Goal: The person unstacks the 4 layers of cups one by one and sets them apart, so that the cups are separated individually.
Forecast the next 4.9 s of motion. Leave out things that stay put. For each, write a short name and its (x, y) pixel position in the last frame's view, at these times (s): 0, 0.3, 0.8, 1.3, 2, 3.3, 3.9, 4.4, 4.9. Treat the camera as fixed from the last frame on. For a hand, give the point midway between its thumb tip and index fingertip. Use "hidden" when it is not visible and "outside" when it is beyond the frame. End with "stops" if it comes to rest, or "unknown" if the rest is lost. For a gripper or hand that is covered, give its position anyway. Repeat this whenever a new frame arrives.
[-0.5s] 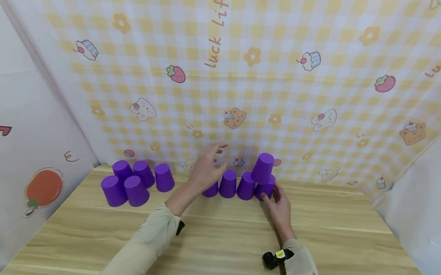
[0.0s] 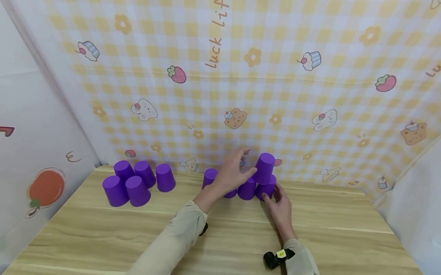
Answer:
purple plastic cup: (264, 168) (264, 168) (265, 166) (263, 165) (237, 162) (168, 184) (161, 189) stops
left hand: (251, 160) (258, 160) (264, 160) (265, 160) (239, 158) (164, 178) (155, 184) stops

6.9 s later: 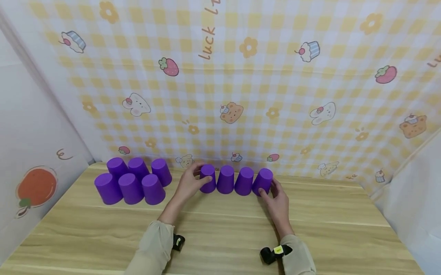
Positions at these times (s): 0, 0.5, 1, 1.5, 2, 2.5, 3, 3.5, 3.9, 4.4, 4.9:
purple plastic cup: (207, 179) (206, 178) (196, 179) (163, 200) (129, 212) (100, 213) (97, 212) (97, 210) (100, 209) stops
left hand: (205, 172) (204, 171) (191, 173) (157, 194) (120, 206) (90, 205) (84, 206) (83, 205) (88, 203) (87, 203) (81, 189)

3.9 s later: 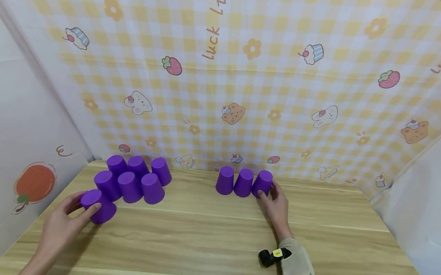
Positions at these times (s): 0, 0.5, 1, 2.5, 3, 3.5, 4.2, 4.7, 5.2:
purple plastic cup: (99, 207) (101, 206) (109, 200) stops
purple plastic cup: (225, 180) (225, 180) (225, 180) (225, 180) (225, 180) (225, 181) (220, 182) (206, 192) (175, 202)
left hand: (87, 201) (86, 200) (81, 187) (221, 174) (226, 173) (224, 173) (220, 175) (205, 184) (171, 194)

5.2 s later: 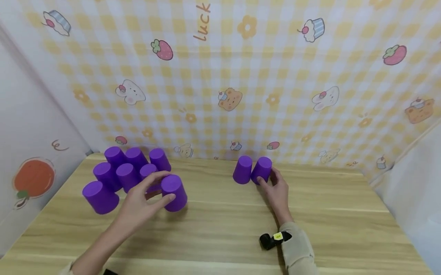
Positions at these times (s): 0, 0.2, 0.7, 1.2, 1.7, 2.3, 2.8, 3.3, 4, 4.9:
purple plastic cup: (174, 193) (155, 198) (135, 200) (126, 200) (125, 197) stops
left hand: (169, 186) (149, 190) (125, 194) (117, 193) (113, 191) (117, 188) (177, 179) (221, 169) (243, 162) (243, 162)

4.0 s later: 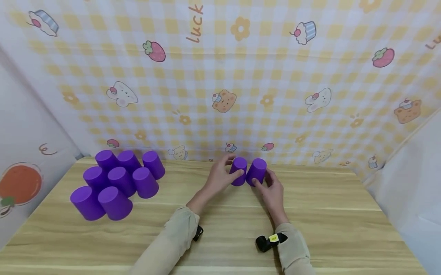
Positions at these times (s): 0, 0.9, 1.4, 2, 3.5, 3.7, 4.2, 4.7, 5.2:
purple plastic cup: (238, 171) (239, 171) (238, 172) (231, 174) (150, 197) (145, 199) (141, 203) stops
left hand: (238, 164) (238, 163) (237, 164) (229, 166) (144, 191) (137, 193) (133, 195) (130, 196) (135, 210)

